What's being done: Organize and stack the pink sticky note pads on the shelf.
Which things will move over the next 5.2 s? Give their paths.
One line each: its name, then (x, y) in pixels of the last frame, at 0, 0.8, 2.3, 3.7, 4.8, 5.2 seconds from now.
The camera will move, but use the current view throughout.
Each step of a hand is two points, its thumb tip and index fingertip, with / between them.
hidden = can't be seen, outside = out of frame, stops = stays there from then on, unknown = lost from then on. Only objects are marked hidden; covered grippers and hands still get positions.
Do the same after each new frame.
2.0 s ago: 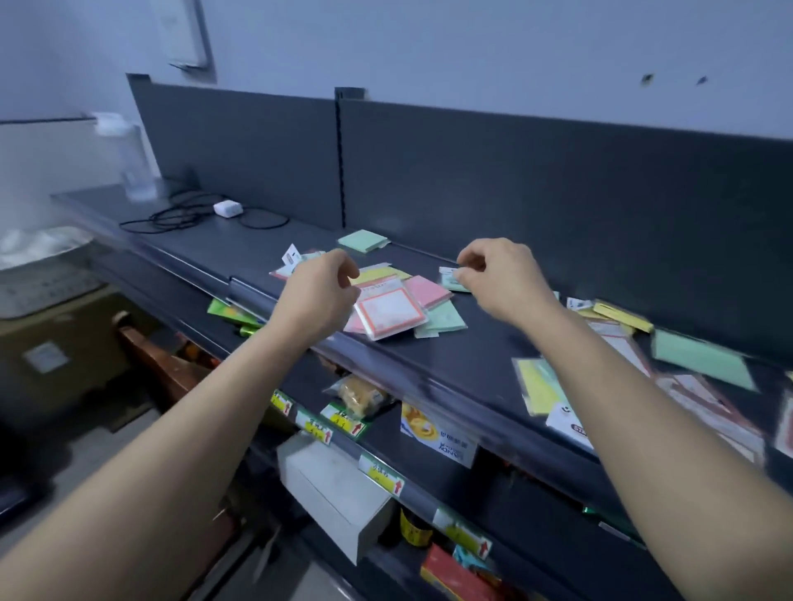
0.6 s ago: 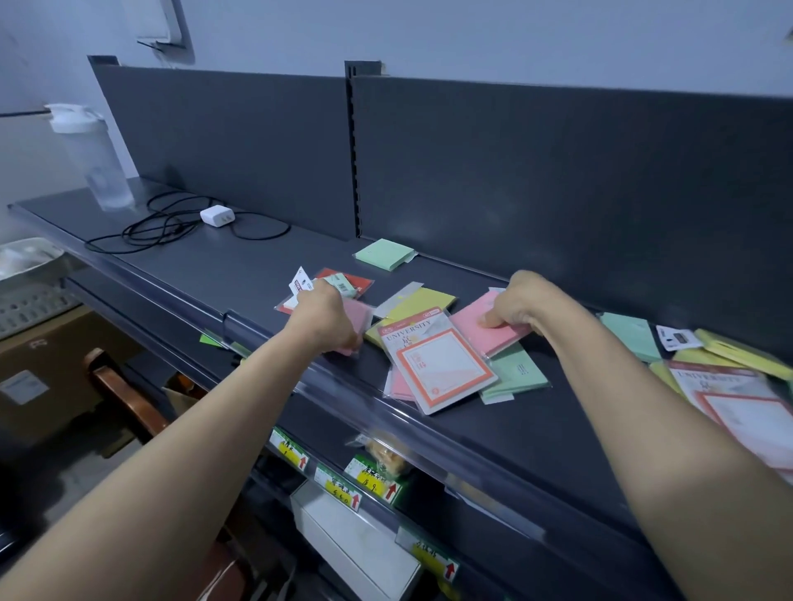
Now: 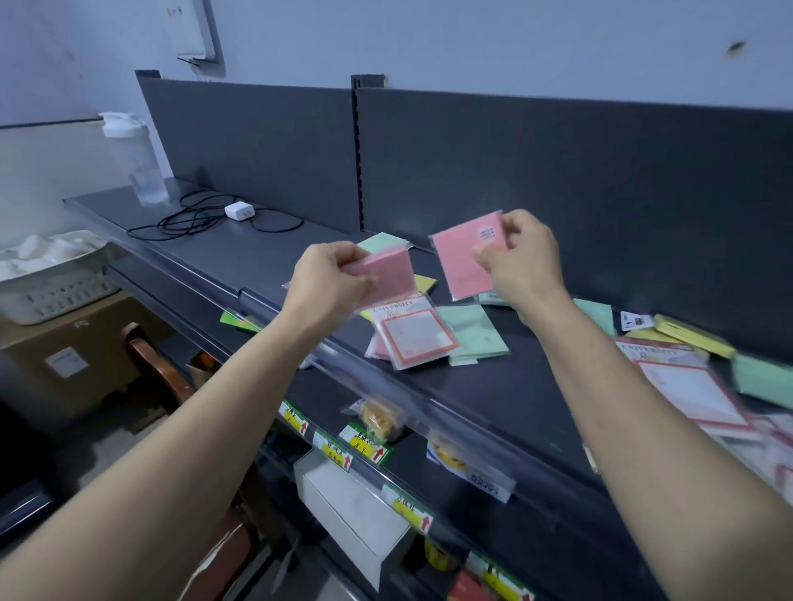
small pink sticky note pad: (377, 347) (377, 347) (377, 347) (377, 347) (377, 347) (399, 336)
white notepad pack with orange border: (414, 332) (414, 332) (414, 332) (414, 332) (408, 330) (446, 328)

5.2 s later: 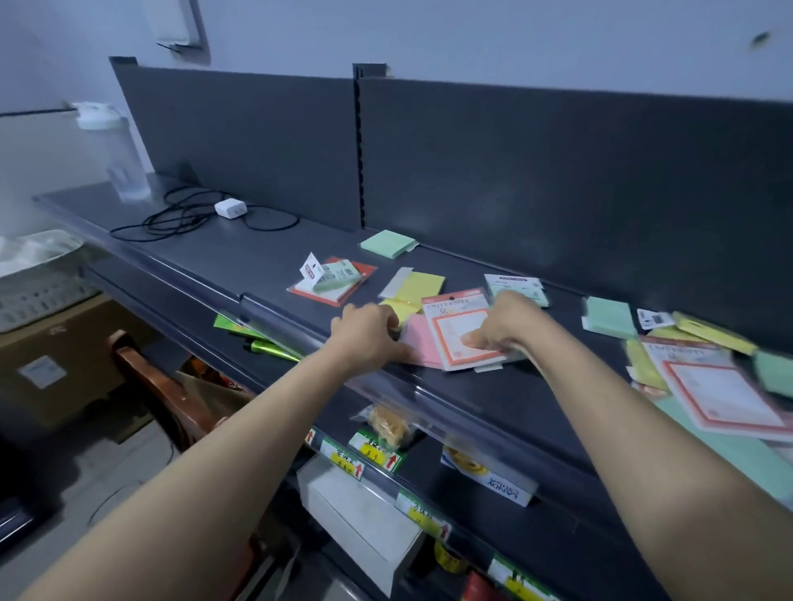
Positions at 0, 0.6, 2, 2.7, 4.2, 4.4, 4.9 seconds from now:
small pink sticky note pad: (419, 341) (432, 338) (266, 252) (288, 247) (631, 289) outside hidden
white notepad pack with orange border: (465, 331) (518, 328) hidden hidden (527, 344) (527, 344) hidden
red and white notepad pack: (332, 285) (332, 285) (332, 285) (334, 285) (726, 281) outside hidden
green sticky note pack with white label: (330, 274) (330, 274) (320, 270) (341, 296) (341, 296) hidden hidden
left hand: (422, 351)/(396, 328) (442, 361)/(426, 305) (253, 268)/(259, 256) (271, 262)/(280, 252) (605, 303)/(609, 283) outside unknown
right hand: (462, 342)/(488, 327) (541, 329)/(548, 319) (332, 280)/(355, 276) (355, 266)/(368, 267) (776, 269)/(761, 246) outside unknown

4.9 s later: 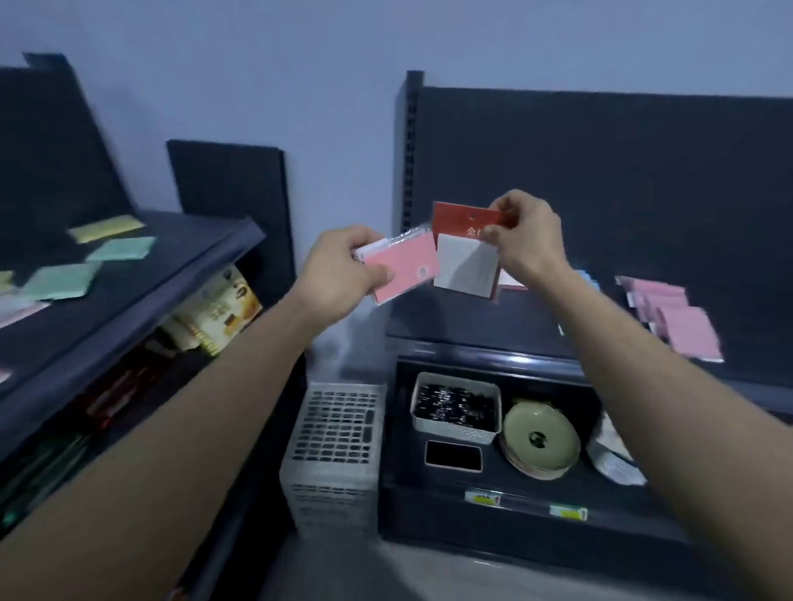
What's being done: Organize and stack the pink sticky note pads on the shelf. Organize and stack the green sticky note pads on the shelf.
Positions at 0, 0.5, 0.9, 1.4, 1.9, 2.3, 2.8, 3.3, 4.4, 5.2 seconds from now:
small pink sticky note pad: (401, 264) (528, 256) (500, 256) (543, 253) (703, 335) (703, 351) hidden hidden hidden hidden
red and white notepad pack: (468, 250) (536, 276) (508, 282) (506, 310) stops
green rectangular sticky note pad: (58, 281) (58, 281) (58, 281) (58, 281) (58, 281) (58, 281) (58, 281) (58, 281) (75, 274) (35, 254)
green square sticky note pad: (121, 249) (121, 249) (121, 249) (121, 249) (121, 249) (121, 249) (121, 249) (121, 249) (121, 248) (89, 224)
left hand: (389, 276)/(391, 259) (512, 262)/(521, 250) (491, 259)/(494, 252) (531, 253)/(538, 246) (705, 325)/(692, 313) (697, 333)/(679, 312) (553, 228)/(542, 209) (280, 242)/(268, 221) (88, 273)/(32, 276) (16, 253)/(4, 244)
right hand: (488, 228)/(485, 217) (562, 252)/(552, 248) (532, 260)/(523, 256) (570, 231)/(563, 230) (737, 236)/(725, 238) (737, 247)/(730, 249) (575, 208)/(567, 189) (322, 194)/(310, 174) (122, 245)/(136, 237) (113, 211)/(97, 209)

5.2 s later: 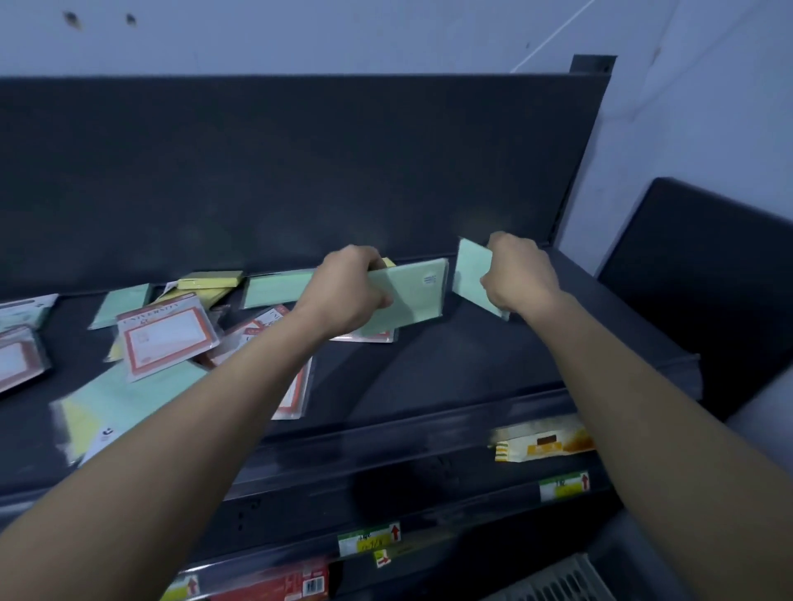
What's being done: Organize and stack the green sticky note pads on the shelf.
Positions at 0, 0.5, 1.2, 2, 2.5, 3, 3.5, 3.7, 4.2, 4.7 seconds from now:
green rectangular sticky note pad: (406, 295) (484, 409) hidden hidden hidden hidden hidden hidden hidden hidden
green square sticky note pad: (478, 276) (628, 403) hidden hidden hidden hidden hidden hidden hidden hidden
left hand: (387, 293)/(386, 280) (457, 388)/(453, 371) unknown
right hand: (510, 274)/(497, 264) (683, 415)/(687, 375) unknown

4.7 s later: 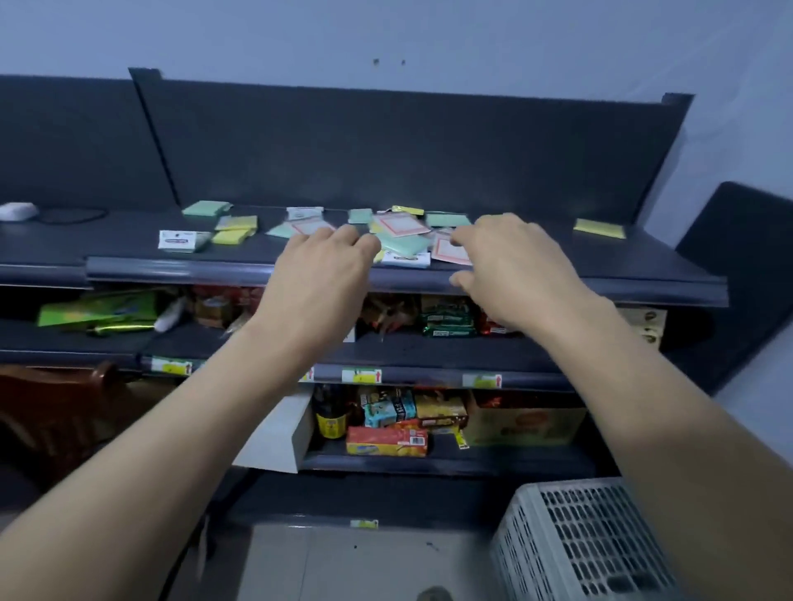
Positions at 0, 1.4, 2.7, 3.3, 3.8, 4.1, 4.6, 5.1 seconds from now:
large green sticky note pad: (403, 243) (387, 226) (428, 173) (693, 293) hidden hidden hidden hidden
green sticky note pad with white strip: (447, 219) (434, 215) (469, 184) outside hidden hidden hidden hidden
left hand: (342, 278)/(356, 254) (382, 218)/(371, 208) (414, 173)/(416, 172) (668, 284)/(662, 276) unknown
right hand: (453, 262)/(458, 239) (426, 215)/(445, 219) (493, 177)/(481, 168) outside unknown

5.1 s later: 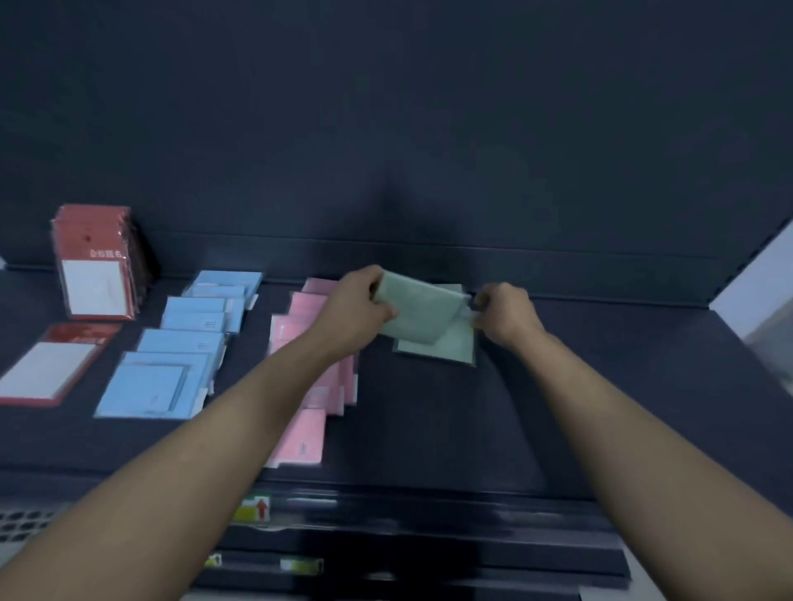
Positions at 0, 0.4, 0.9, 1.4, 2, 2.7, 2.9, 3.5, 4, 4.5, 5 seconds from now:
large green sticky note pad: (419, 307) (448, 338) (445, 341) hidden hidden hidden hidden hidden hidden hidden hidden
left hand: (394, 308)/(394, 295) (427, 338)/(409, 325) (326, 284)/(324, 258) unknown
right hand: (479, 315)/(474, 310) (498, 276)/(480, 267) (391, 247)/(388, 229) outside unknown

